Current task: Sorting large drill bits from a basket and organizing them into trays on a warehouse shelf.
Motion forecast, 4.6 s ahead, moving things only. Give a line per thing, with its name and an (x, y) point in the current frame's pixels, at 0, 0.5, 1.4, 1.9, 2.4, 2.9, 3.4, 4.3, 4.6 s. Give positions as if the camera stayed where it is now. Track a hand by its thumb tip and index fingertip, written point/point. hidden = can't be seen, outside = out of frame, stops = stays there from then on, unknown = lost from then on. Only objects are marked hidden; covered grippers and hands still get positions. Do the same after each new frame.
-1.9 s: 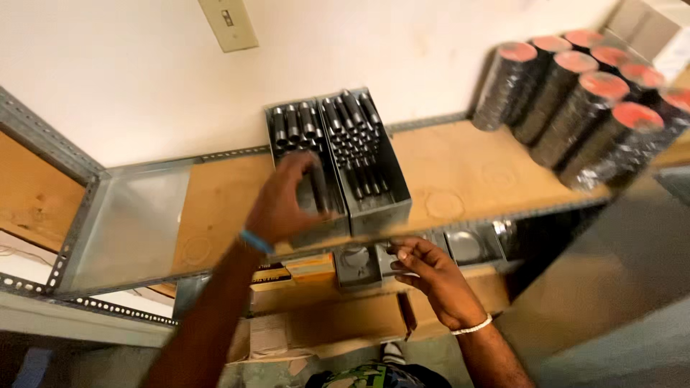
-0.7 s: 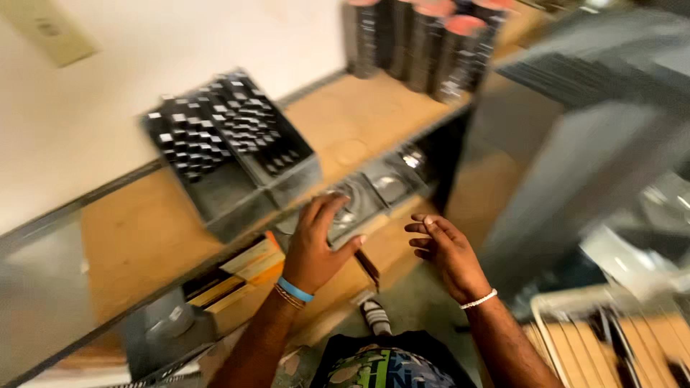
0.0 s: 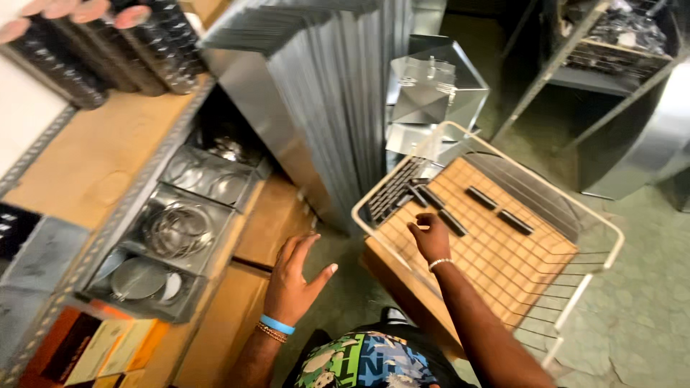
black threaded metal pipe: (453, 223) (442, 218) (266, 275) (79, 339) outside outside hidden hidden hidden
left hand: (331, 264)/(319, 238) (365, 254)/(353, 230) (285, 325)/(242, 270) (141, 336)/(78, 309) outside outside (10, 284)/outside (328, 257)/(312, 221) (341, 248)/(328, 220)
right hand: (409, 222)/(416, 217) (436, 222)/(448, 217) (274, 274)/(272, 270) (148, 310)/(141, 307) (98, 258)/(95, 261) (76, 234)/(73, 239) (146, 217)/(150, 216) (410, 219)/(419, 212) (407, 201)/(417, 191)

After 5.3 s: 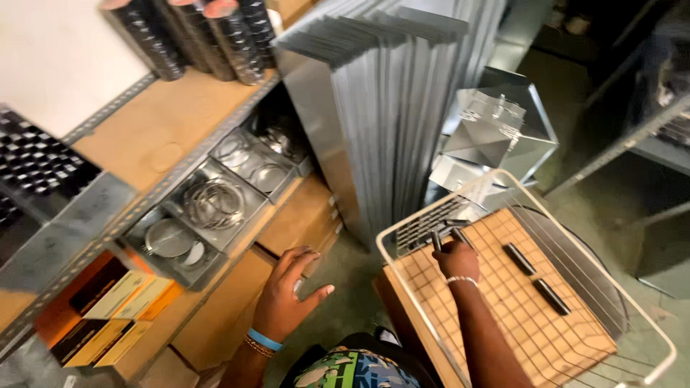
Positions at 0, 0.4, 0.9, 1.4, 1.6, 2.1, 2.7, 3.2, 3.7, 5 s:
thin black threaded pipe: (437, 242) (290, 257) (111, 319) outside (43, 169) hidden hidden hidden hidden hidden
black threaded metal pipe: (459, 236) (459, 236) (459, 236) (459, 236) (459, 236) (459, 236) (459, 236) (459, 236) (459, 236) (232, 302)
left hand: (329, 287)/(321, 257) (274, 331)/(245, 271) (198, 342)/(159, 287) (72, 213)/(16, 183) (95, 183)/(56, 157) (115, 186)/(95, 164) (164, 218)/(152, 198) (301, 275)/(298, 257) (365, 285)/(363, 267) (251, 348)/(206, 283)
right hand: (435, 256)/(439, 257) (309, 256)/(311, 248) (181, 304)/(180, 303) (119, 203)/(126, 204) (127, 182)/(132, 185) (142, 159)/(142, 162) (240, 183)/(240, 185) (372, 257)/(381, 250) (442, 259)/(456, 254) (241, 305)/(239, 301)

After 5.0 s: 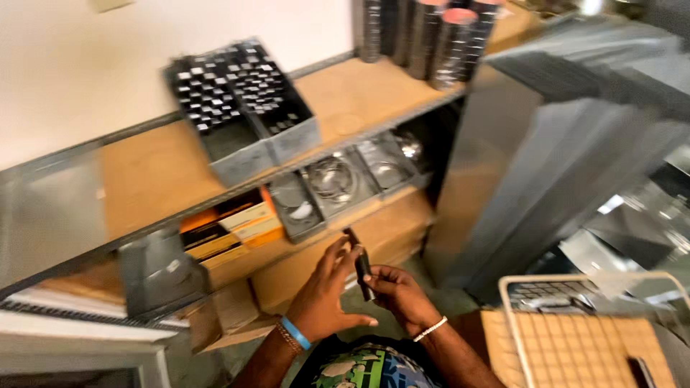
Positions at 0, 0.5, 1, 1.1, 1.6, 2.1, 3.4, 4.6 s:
black threaded metal pipe: (363, 275) (285, 220) (234, 131) (234, 131) (236, 134) stops
black threaded metal pipe: (641, 373) hidden hidden hidden hidden hidden (636, 372) (367, 246)
left hand: (374, 325)/(360, 248) (305, 244)/(283, 197) (249, 148)/(231, 113) (250, 159)/(238, 128) (247, 152)/(240, 142) (314, 181)/(309, 164) (522, 332)/(525, 312) (370, 282)/(363, 225)
right hand: (365, 281)/(362, 276) (299, 223)/(293, 222) (301, 142)/(294, 142) (304, 136)/(298, 136) (317, 128)/(312, 126) (387, 189)/(384, 183) (617, 384)/(637, 374) (368, 256)/(364, 260)

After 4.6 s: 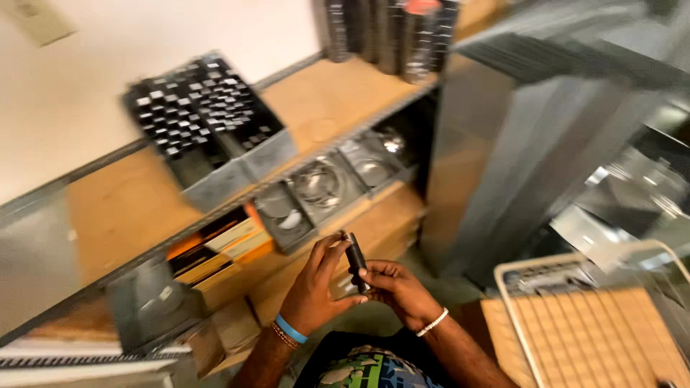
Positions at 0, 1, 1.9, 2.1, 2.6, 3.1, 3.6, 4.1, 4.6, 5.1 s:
black threaded metal pipe: (357, 264) hidden (195, 152) (195, 152) (195, 152) (195, 152) (195, 152) (195, 152) (195, 152) hidden
black threaded metal pipe: outside outside outside outside outside (646, 373) (633, 362) (434, 299) (326, 260) (191, 133)
left hand: (364, 299)/(350, 243) (205, 178)/(196, 142) (244, 160)/(233, 147) (320, 203)/(313, 182) (446, 281)/(445, 257) (511, 333)/(508, 304) (487, 329)/(479, 301) (432, 352)/(435, 274) (343, 293)/(328, 236) (210, 162)/(188, 123)
right hand: (359, 273)/(356, 277) (293, 136)/(285, 138) (347, 164)/(336, 166) (394, 207)/(384, 202) (548, 311)/(564, 309) (624, 375)/(649, 377) (616, 365)/(634, 365) (429, 291)/(426, 290) (335, 251)/(325, 250) (313, 161)/(308, 161)

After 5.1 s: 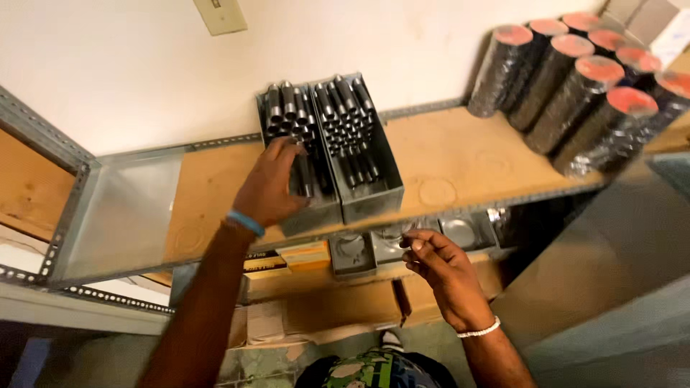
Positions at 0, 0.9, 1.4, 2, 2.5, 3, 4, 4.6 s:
left hand: (309, 199)/(303, 152) (315, 197)/(315, 169) (399, 275)/(408, 248) outside outside outside outside outside/(424, 338)
right hand: (416, 246)/(409, 239) (427, 212)/(420, 206) (480, 329)/(479, 312) outside outside outside outside (417, 339)/(411, 335)

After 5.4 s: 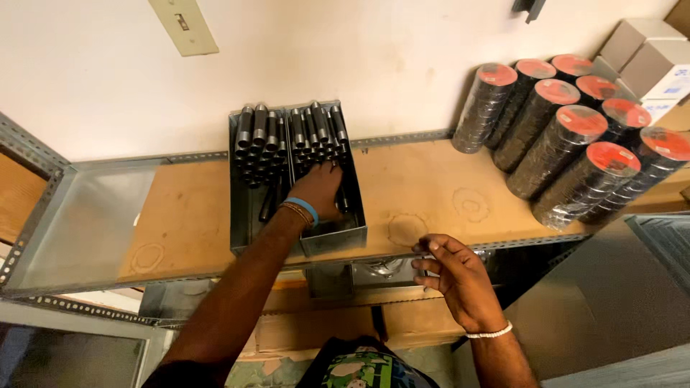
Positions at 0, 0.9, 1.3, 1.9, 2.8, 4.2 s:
thin black threaded pipe: hidden hidden outside outside hidden (323, 253)
left hand: (341, 219)/(339, 174) (384, 323)/(390, 301) outside outside outside (326, 254)/(320, 221)
right hand: (432, 246)/(426, 244) (460, 360)/(456, 347) outside outside outside (332, 372)/(366, 303)

